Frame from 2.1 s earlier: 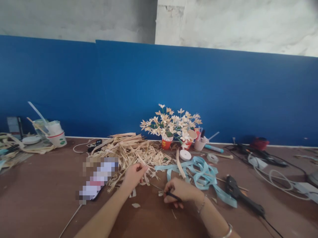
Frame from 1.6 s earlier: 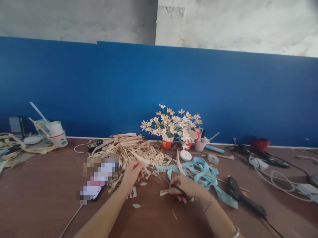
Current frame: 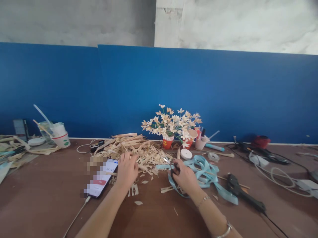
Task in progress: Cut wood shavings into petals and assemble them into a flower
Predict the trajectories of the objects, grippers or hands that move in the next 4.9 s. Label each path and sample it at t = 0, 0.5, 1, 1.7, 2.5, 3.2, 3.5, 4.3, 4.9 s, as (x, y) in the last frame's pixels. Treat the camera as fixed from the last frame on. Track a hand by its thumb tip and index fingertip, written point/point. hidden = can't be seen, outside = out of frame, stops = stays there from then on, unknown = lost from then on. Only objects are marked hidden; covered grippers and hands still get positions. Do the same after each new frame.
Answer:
small wood-shaving petal: hidden hidden hidden (158, 175) (158, 174) (158, 172) (158, 173) (158, 183) (158, 183)
left hand: (134, 164)/(139, 157) (132, 162)/(134, 154) (140, 174)/(143, 176) (157, 178)/(158, 176) (155, 176)/(157, 182) (155, 175)/(157, 179) (153, 175)/(155, 179) (144, 180)/(144, 184) (141, 181)/(144, 183)
right hand: (171, 171)/(172, 163) (169, 176)/(172, 172) (170, 178)/(173, 168) (162, 177)/(161, 181) (162, 177)/(161, 180) (161, 175)/(160, 177) (163, 175)/(162, 179) stops

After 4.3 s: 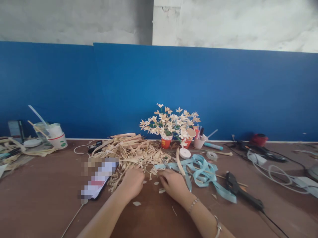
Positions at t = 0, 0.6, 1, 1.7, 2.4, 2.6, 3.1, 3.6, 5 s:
small wood-shaving petal: hidden hidden (153, 179) (155, 176) (155, 173) (157, 173) (157, 174) (153, 172) (157, 172)
left hand: (142, 181)/(143, 184) (140, 181)/(143, 184) (147, 185)/(151, 185) (153, 179)/(154, 182) (152, 175)/(154, 180) (153, 175)/(154, 179) (151, 176)/(152, 180) (144, 163)/(144, 166) (153, 175)/(154, 179)
right hand: (163, 177)/(159, 179) (162, 177)/(158, 179) (160, 183)/(153, 182) (160, 179)/(157, 179) (166, 173)/(164, 174) (162, 174)/(159, 171) (162, 177)/(160, 179) (159, 181)/(155, 182) (160, 176)/(160, 180)

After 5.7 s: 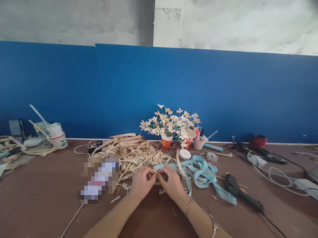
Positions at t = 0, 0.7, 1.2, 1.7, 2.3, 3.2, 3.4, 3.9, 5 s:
black-handled scissors: hidden hidden hidden hidden (171, 174) (171, 174) (171, 174) (171, 174) (174, 168)
small wood-shaving petal: (157, 173) (160, 174) (156, 180) stops
left hand: (153, 174)/(154, 177) (147, 171)/(148, 173) (146, 173)/(152, 173) (144, 176)/(150, 175) (143, 175)/(150, 174) (147, 172)/(150, 171) (143, 168)/(145, 163) (142, 164)/(144, 159) (142, 160)/(145, 162)
right hand: (160, 175)/(159, 177) (162, 175)/(161, 179) (164, 176)/(157, 177) (162, 177)/(158, 177) (167, 168)/(165, 170) (180, 159)/(179, 161) (194, 156)/(193, 159) (190, 155)/(189, 157) (175, 173)/(175, 166)

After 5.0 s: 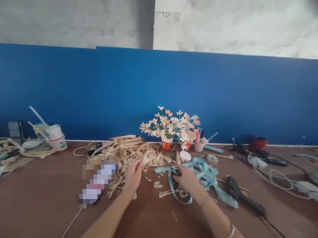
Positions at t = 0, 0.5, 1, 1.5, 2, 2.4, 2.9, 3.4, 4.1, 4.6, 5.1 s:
black-handled scissors: (175, 171) (176, 169) (174, 176) (166, 182) (167, 176) (166, 172) (166, 174) (167, 170) (163, 178) (162, 182) (163, 178)
wide pale wood shaving: (144, 159) (144, 159) (144, 159) (150, 165) (151, 168) (159, 163) (153, 173) (151, 171) (147, 168) (145, 167) (145, 166)
left hand: (142, 162)/(146, 164) (145, 162)/(145, 167) (146, 162)/(145, 167) (153, 169)/(151, 173) (152, 170)/(152, 172) (151, 176)/(160, 174) (159, 174)/(158, 177) (153, 169)/(155, 172) unknown
right hand: (176, 176)/(175, 168) (174, 174)/(176, 167) (168, 177)/(167, 170) (160, 186)/(157, 178) (160, 177)/(161, 173) (160, 178)/(161, 171) (159, 177)/(162, 169) (162, 176)/(162, 172) (159, 183)/(159, 181) (156, 186)/(158, 182) (159, 182)/(159, 179)

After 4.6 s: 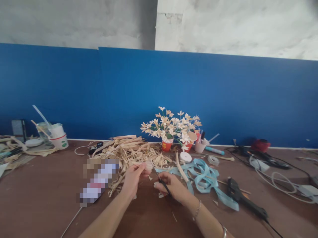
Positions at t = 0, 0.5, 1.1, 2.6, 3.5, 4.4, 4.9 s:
black-handled scissors: (162, 182) (163, 178) (162, 180) (162, 182) (165, 187) (165, 188) (165, 190)
wide pale wood shaving: (145, 167) (145, 166) (145, 165) (146, 169) (145, 174) stops
right hand: (155, 186)/(158, 182) (159, 182)/(159, 180) (157, 185)/(158, 182) (157, 186)/(158, 186) (160, 195)/(162, 193) (162, 197)/(163, 195) (160, 199)/(162, 196)

